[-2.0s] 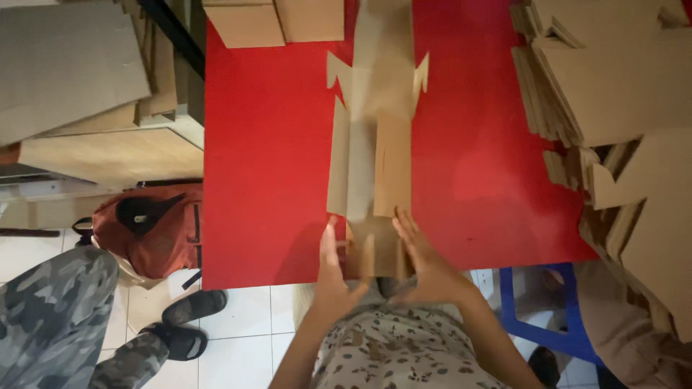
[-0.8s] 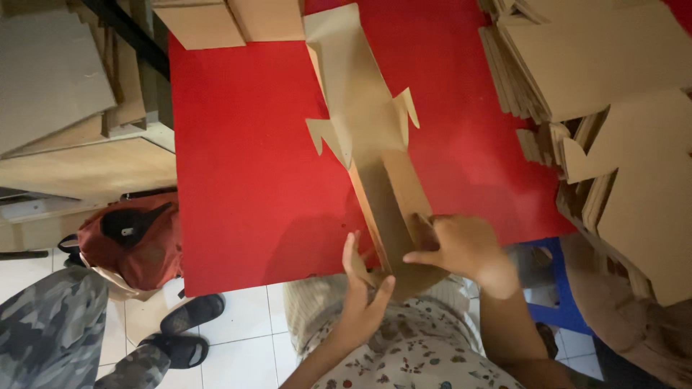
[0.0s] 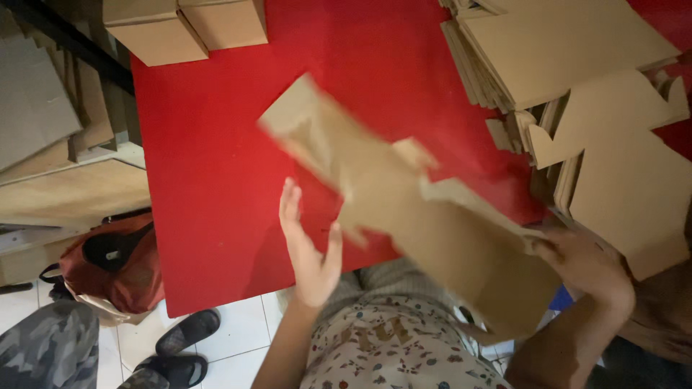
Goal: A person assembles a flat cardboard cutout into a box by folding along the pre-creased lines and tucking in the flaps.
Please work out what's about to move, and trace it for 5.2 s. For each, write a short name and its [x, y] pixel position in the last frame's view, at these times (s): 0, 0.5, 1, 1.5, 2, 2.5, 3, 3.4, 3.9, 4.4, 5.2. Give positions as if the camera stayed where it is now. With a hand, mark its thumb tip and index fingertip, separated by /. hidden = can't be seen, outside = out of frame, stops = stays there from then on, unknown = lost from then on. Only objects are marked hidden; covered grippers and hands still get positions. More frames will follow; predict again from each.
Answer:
brown cardboard box cutout: [395, 200] [288, 249] [275, 173] [273, 184] [271, 184] [272, 183] [280, 182] [281, 171] [285, 166] [282, 169] [280, 155]
left hand: [334, 229]/[298, 196] [352, 246]/[349, 226] [349, 251]/[346, 236] [345, 195]/[327, 193] [342, 203]/[330, 194] [348, 202]/[338, 196] [351, 201]/[341, 196] [355, 187]/[346, 185] [358, 178]/[347, 179] [352, 184]/[346, 174] [358, 177]/[357, 170]
right hand: [537, 245]/[521, 241] [387, 190]/[402, 192] [378, 172]/[382, 161] [354, 232]/[360, 222] [364, 203]/[373, 223] [363, 200]/[365, 207] [357, 207]/[371, 201] [368, 198]/[369, 195] [362, 187]/[364, 181] [363, 178]/[364, 169] [366, 184]/[374, 179]

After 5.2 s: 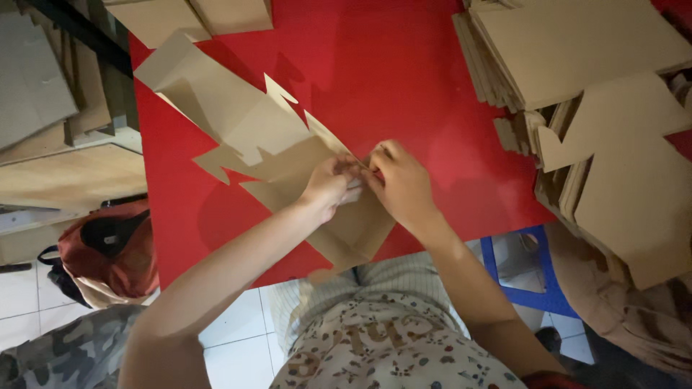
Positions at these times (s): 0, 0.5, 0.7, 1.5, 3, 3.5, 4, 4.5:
brown cardboard box cutout: [281, 149] [280, 146] [278, 146] [275, 158] [273, 205] [274, 210] [272, 211] [273, 218]
left hand: [361, 175]/[360, 167] [356, 175]/[348, 168] [355, 175]/[350, 163] [365, 207]/[365, 209] [358, 213]/[356, 225] [362, 219]/[360, 232] [362, 221]/[359, 234] [366, 220]/[364, 229]
right hand: [369, 182]/[377, 178] [365, 173]/[370, 159] [376, 170]/[374, 162] [374, 246]/[376, 232] [373, 226]/[382, 224] [383, 223]/[387, 223] [374, 242]/[374, 233] [380, 228]/[380, 225]

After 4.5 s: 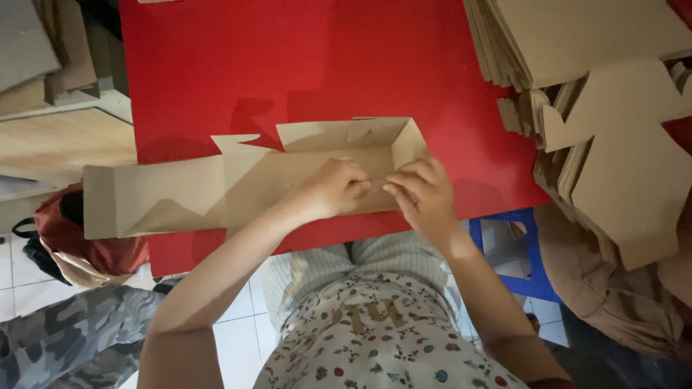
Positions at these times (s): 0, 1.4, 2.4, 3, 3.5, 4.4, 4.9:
brown cardboard box cutout: [272, 182] [252, 188] [250, 208] [355, 113] [372, 130] [352, 122] [349, 125]
left hand: [367, 189]/[364, 199] [356, 227]/[363, 212] [366, 233]/[374, 225] [317, 213]/[320, 176] [341, 231]/[322, 211] [318, 217]/[301, 199] [320, 234]/[302, 190]
right hand: [382, 195]/[383, 192] [364, 240]/[363, 232] [372, 226]/[368, 232] [372, 215]/[375, 204] [346, 209]/[340, 194] [322, 201]/[317, 194] [315, 199]/[315, 197]

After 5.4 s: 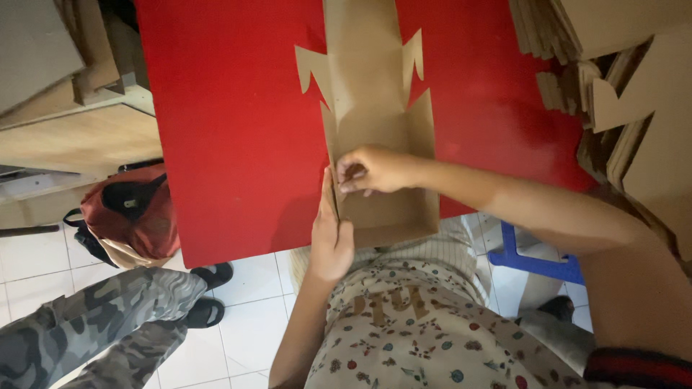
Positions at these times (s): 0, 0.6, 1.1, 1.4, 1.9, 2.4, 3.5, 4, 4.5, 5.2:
brown cardboard box cutout: [371, 112] [368, 116] [387, 115] [383, 114] [386, 109] [389, 103] [380, 115] [389, 113] [394, 98] [399, 106]
left hand: [346, 231]/[327, 175] [360, 220]/[338, 175] [399, 207]/[379, 165] [415, 228]/[373, 187] [379, 147]/[328, 118] [353, 151]/[333, 104] [305, 150]/[323, 147] [334, 166]/[342, 137] [360, 156]/[361, 141] [357, 172]/[360, 167]
right hand: [344, 199]/[342, 189] [354, 215]/[359, 201] [396, 207]/[407, 197] [386, 225]/[380, 185] [426, 86]/[439, 60] [449, 104]/[438, 67] [437, 148]/[451, 133] [439, 174]/[420, 161] [396, 165]/[397, 158] [397, 153]/[396, 151]

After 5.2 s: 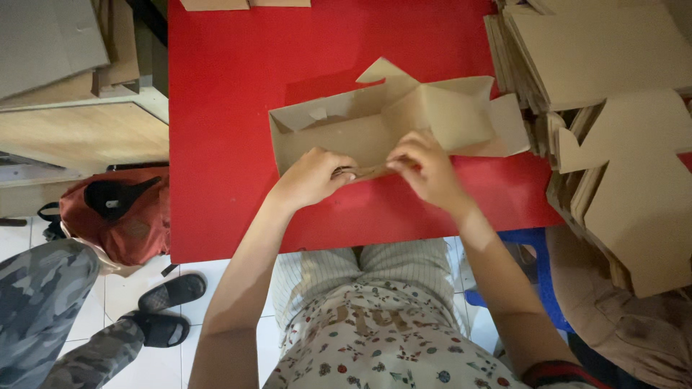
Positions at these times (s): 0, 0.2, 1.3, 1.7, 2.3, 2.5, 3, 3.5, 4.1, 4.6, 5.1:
brown cardboard box cutout: [395, 128] [395, 128] [401, 133] [400, 133] [398, 131] [399, 130] [402, 129] [404, 129] [411, 131] [405, 125] [413, 135]
left hand: [352, 182]/[355, 178] [354, 182]/[358, 175] [371, 175]/[370, 184] [374, 175]/[368, 186] [376, 174]/[373, 180] [376, 172]/[375, 180] [376, 172]/[376, 180] [380, 170]/[377, 179] [383, 166]/[379, 179] [387, 168]/[389, 173] [399, 162]/[399, 164]
right hand: [389, 168]/[389, 167] [401, 162]/[403, 158] [396, 170]/[397, 170] [400, 176]/[400, 170] [399, 166]/[398, 163] [395, 169]/[394, 165] [394, 173]/[393, 171] [397, 167]/[395, 164] [424, 169]/[429, 164] [414, 162]/[417, 158] [417, 176]/[415, 176]

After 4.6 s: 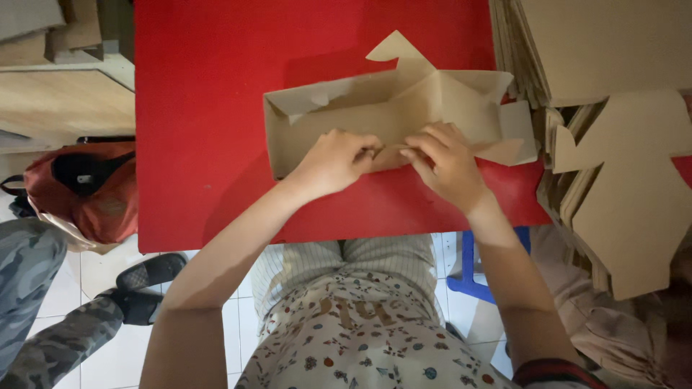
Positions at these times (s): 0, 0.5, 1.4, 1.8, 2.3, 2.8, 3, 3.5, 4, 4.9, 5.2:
brown cardboard box cutout: [398, 115] [406, 126] [404, 131] [402, 130] [396, 130] [392, 130] [392, 134] [388, 137] [387, 143] [386, 149] [385, 150]
left hand: [376, 160]/[378, 166] [389, 154]/[390, 155] [388, 170]/[387, 180] [386, 169]/[384, 178] [371, 184]/[373, 173] [369, 179]/[375, 174] [368, 179]/[374, 176] [367, 173]/[367, 176] [362, 190]/[366, 191] [353, 197]/[360, 192] [356, 212]/[362, 208]
right hand: [406, 156]/[409, 152] [407, 171]/[405, 171] [389, 180]/[390, 177] [389, 183]/[387, 179] [396, 184]/[396, 174] [391, 177]/[391, 175] [389, 182]/[388, 179] [386, 192]/[383, 190] [382, 203]/[383, 190] [367, 221]/[365, 199] [364, 216]/[367, 200]

